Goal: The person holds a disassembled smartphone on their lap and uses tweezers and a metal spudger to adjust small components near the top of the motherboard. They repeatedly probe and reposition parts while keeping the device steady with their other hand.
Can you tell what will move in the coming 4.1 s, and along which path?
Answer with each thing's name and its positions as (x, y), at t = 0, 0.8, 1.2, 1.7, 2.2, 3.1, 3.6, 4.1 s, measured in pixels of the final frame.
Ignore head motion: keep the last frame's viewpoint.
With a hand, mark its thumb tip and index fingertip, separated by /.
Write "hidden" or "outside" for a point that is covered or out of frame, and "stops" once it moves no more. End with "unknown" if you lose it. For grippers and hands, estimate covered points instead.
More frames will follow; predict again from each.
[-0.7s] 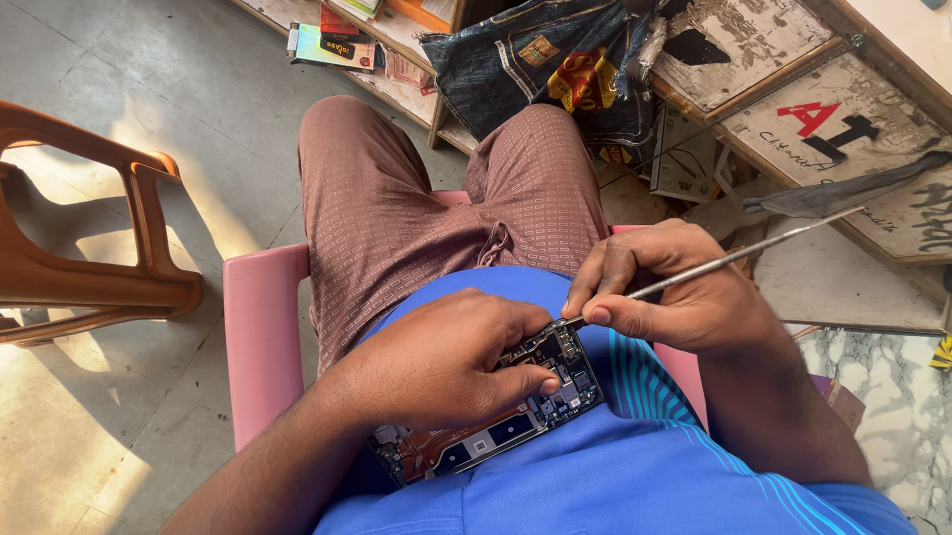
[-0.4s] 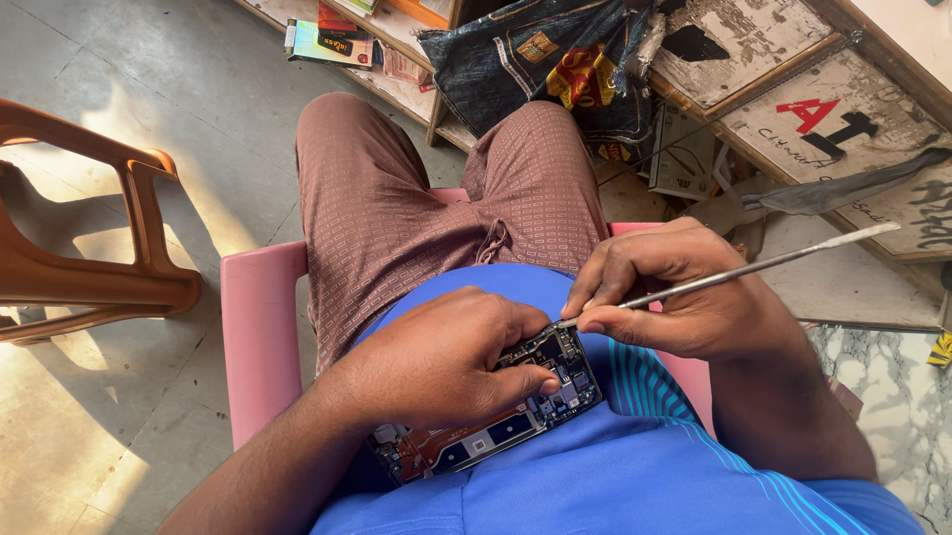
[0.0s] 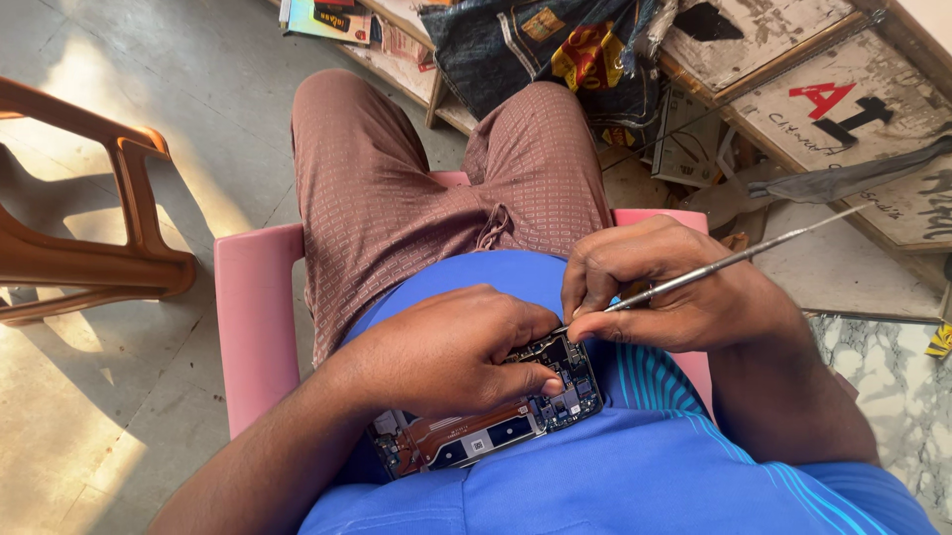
disassembled smartphone: (488, 416) (488, 394) (488, 399) (486, 399) (489, 397) (486, 358) (519, 228) (498, 243)
metal spudger: (714, 267) (725, 302) (699, 366) (635, 368) (650, 359) (694, 310) (648, 253) (633, 229)
left hand: (561, 398)/(524, 364) (559, 377)/(536, 348) (553, 361)/(553, 340) (545, 359)/(557, 334) (551, 362)/(538, 346) (551, 312)/(565, 312) (416, 128)/(510, 113) (353, 123)/(482, 98)
right hand: (585, 347)/(605, 323) (586, 290)/(571, 274) (567, 319)/(569, 293) (560, 310)/(557, 279) (558, 310)/(575, 289) (588, 253)/(610, 246) (567, 185)/(551, 169) (526, 189)/(505, 165)

